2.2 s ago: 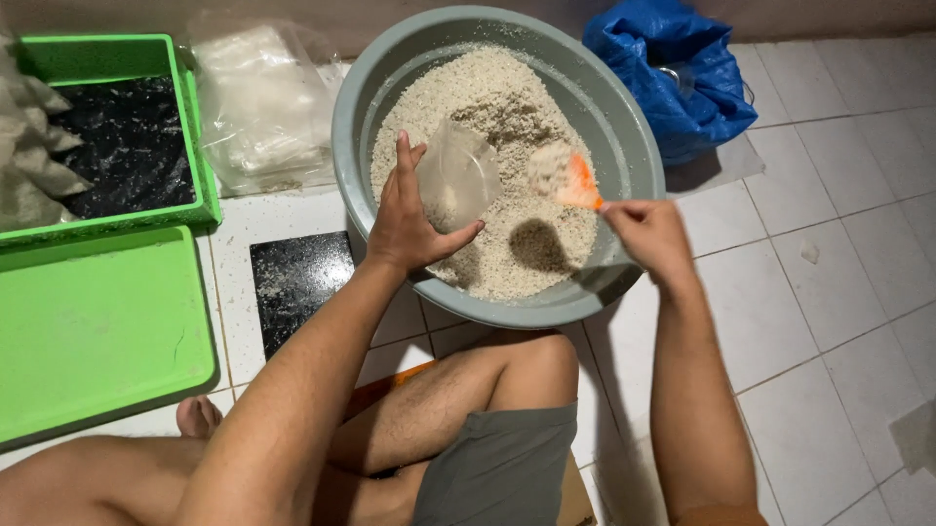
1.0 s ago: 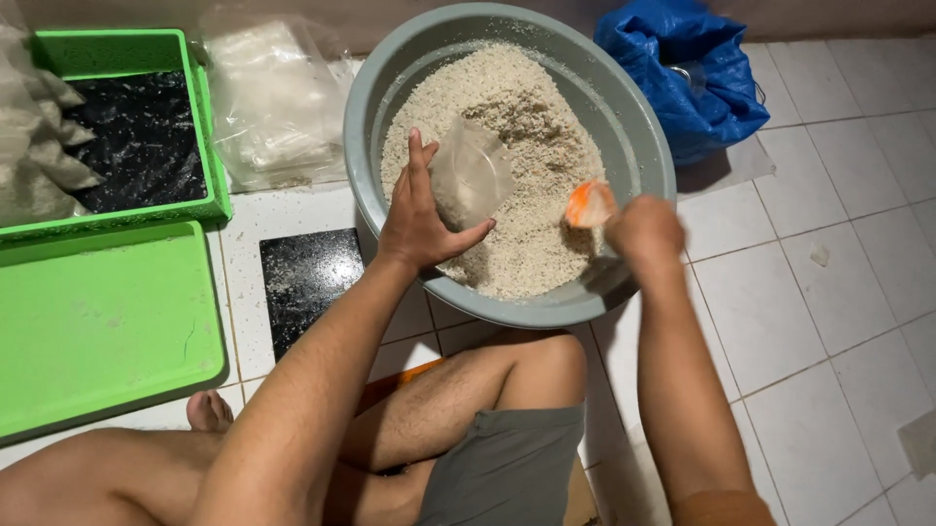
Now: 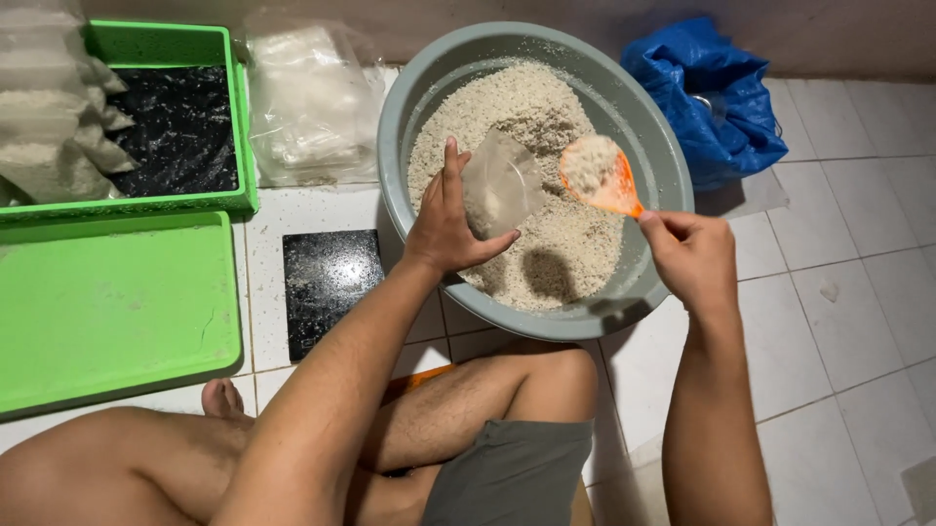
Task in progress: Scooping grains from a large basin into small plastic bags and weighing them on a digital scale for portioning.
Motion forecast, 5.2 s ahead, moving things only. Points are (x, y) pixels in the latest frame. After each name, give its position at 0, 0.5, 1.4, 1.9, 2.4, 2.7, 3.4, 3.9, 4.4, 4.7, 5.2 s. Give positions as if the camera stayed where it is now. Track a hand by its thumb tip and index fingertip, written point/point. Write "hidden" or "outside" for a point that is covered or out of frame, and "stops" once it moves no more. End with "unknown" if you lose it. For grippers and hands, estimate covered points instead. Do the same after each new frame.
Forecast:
orange plastic spoon: (616, 191) (545, 170) (607, 251) (562, 241) (622, 197) (567, 186) (648, 207) (595, 242) (607, 245) (606, 243) (578, 283)
small clear plastic pouch: (500, 186) (495, 188) (488, 200) (492, 197) (497, 193) (493, 197) (511, 187) (508, 186) (416, 149) (328, 237) (332, 290)
left hand: (516, 232)/(448, 142) (515, 233)/(447, 142) (499, 242)/(457, 150) (511, 241)/(452, 151) (513, 240)/(448, 150) (511, 239)/(445, 151) (519, 235)/(474, 150) (508, 216)/(484, 166) (443, 177)/(388, 123) (356, 250)/(301, 214) (360, 312)/(306, 251)
right hand: (649, 222)/(644, 220) (574, 204)/(582, 213) (630, 274)/(628, 282) (587, 255)/(586, 269) (658, 227)/(652, 223) (597, 216)/(588, 216) (661, 249)/(660, 251) (613, 273)/(616, 267) (630, 277)/(628, 273) (625, 273)/(628, 265) (602, 272)/(616, 263)

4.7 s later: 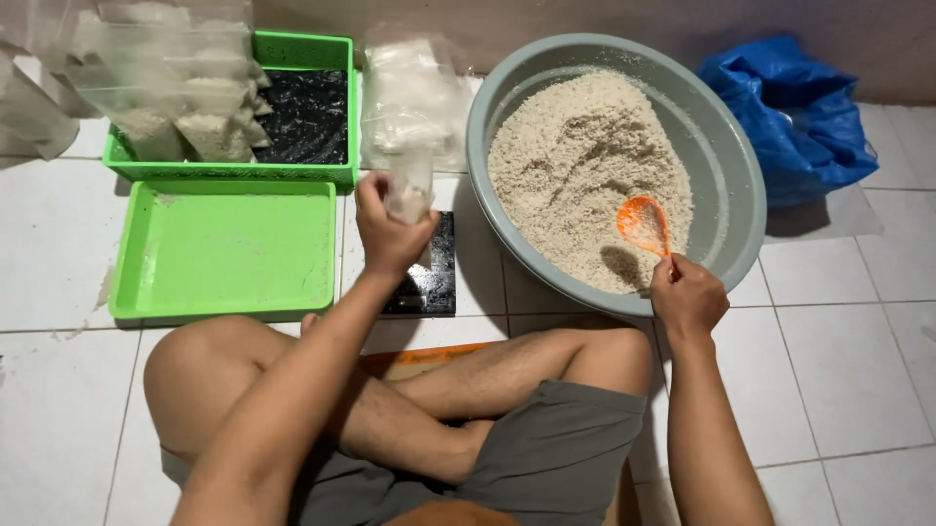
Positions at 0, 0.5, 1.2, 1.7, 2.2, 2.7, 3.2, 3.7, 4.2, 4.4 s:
orange plastic spoon: (652, 237) (622, 270) (598, 240) stops
small clear plastic pouch: (409, 190) (407, 240) (398, 235) (405, 236) (405, 244) (406, 244) (404, 250) (401, 247) (401, 239) (401, 239)
left hand: (428, 210)/(391, 175) (425, 267)/(389, 212) (372, 228)/(376, 224) (360, 242)/(366, 239) (362, 255)/(367, 248) (364, 252)/(365, 250) (360, 252)/(363, 254) (360, 262)/(363, 248) (344, 238)/(350, 225) (336, 195)/(318, 180)
right hand: (667, 262)/(672, 257) (643, 257)/(659, 252) (432, 257)/(429, 252) (447, 252)/(440, 243) (444, 254)/(440, 245) (442, 256)/(440, 250) (440, 263)/(438, 257) (439, 260)/(436, 248) (454, 273)/(450, 251) (562, 228)/(564, 216)

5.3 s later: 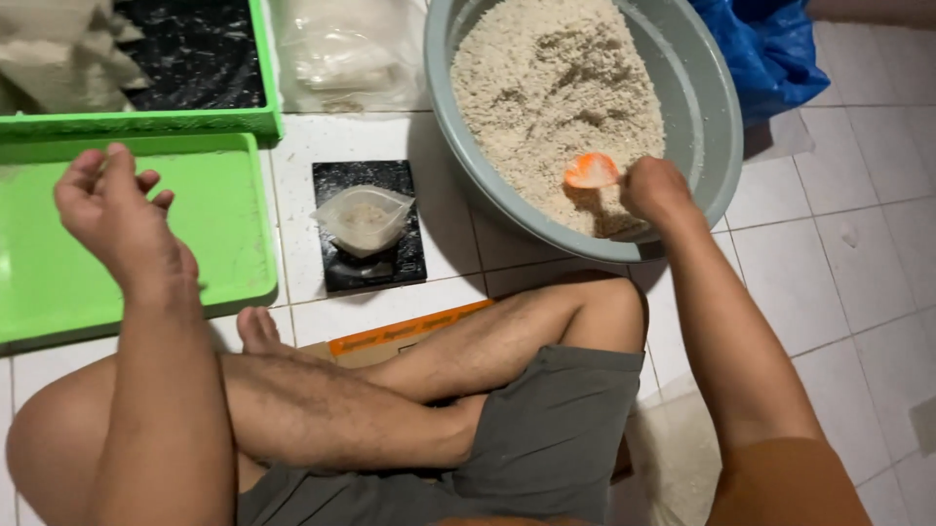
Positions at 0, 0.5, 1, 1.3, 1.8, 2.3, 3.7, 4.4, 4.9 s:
orange plastic spoon: (604, 174) (596, 161) (615, 164) (617, 168) (501, 164) (387, 168) (362, 198) (390, 195) (565, 140)
left hand: (115, 155)/(101, 153) (141, 154)/(120, 151) (207, 164)/(193, 154) (231, 166)/(204, 151) (320, 207)/(306, 184) (310, 206)/(305, 184) (308, 203)/(299, 176) (315, 202)/(305, 183) (317, 198)/(313, 186)
right hand: (628, 187)/(633, 191) (622, 177)/(621, 178) (642, 184)/(644, 181) (644, 186)/(645, 183) (550, 190)/(542, 180) (447, 186)/(441, 175) (431, 210)/(425, 202) (456, 212)/(452, 205) (597, 184)/(601, 165)

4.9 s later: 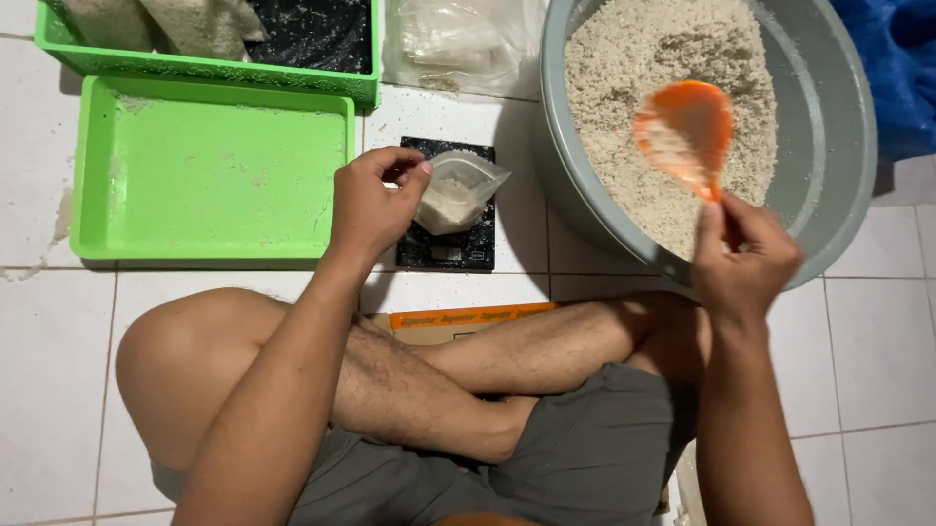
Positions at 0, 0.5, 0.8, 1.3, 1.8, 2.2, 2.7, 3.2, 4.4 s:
orange plastic spoon: (696, 158) (701, 171) (714, 180) (676, 189) (723, 184) (593, 169) (521, 157) (521, 167) (722, 223)
left hand: (424, 174)/(422, 162) (437, 178)/(424, 165) (438, 194)/(423, 167) (434, 193)/(414, 159) (436, 183)/(412, 159) (435, 178)/(415, 163) (431, 181)/(415, 165) (436, 178)/(416, 164) (440, 183)/(423, 167)
right hand: (711, 209)/(720, 189) (718, 214)/(724, 200) (735, 216)/(739, 213) (707, 204)/(702, 214) (755, 220)/(751, 213) (635, 209)/(630, 196) (560, 185)/(560, 178) (570, 194)/(569, 192) (741, 260)/(742, 251)

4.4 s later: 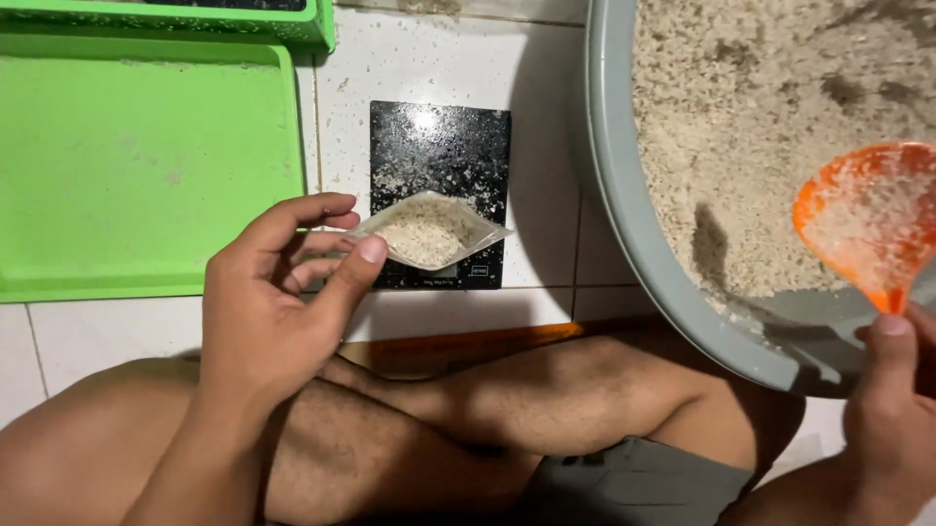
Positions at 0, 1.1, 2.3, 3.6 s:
orange plastic spoon: (880, 256) (874, 260) (504, 216) (924, 248)
left hand: (377, 254)/(353, 208) (356, 231)/(339, 193) (375, 235)/(347, 186) (385, 245)/(357, 205)
right hand: (896, 329)/(901, 309) outside/(925, 316) (589, 262)/(583, 239) outside

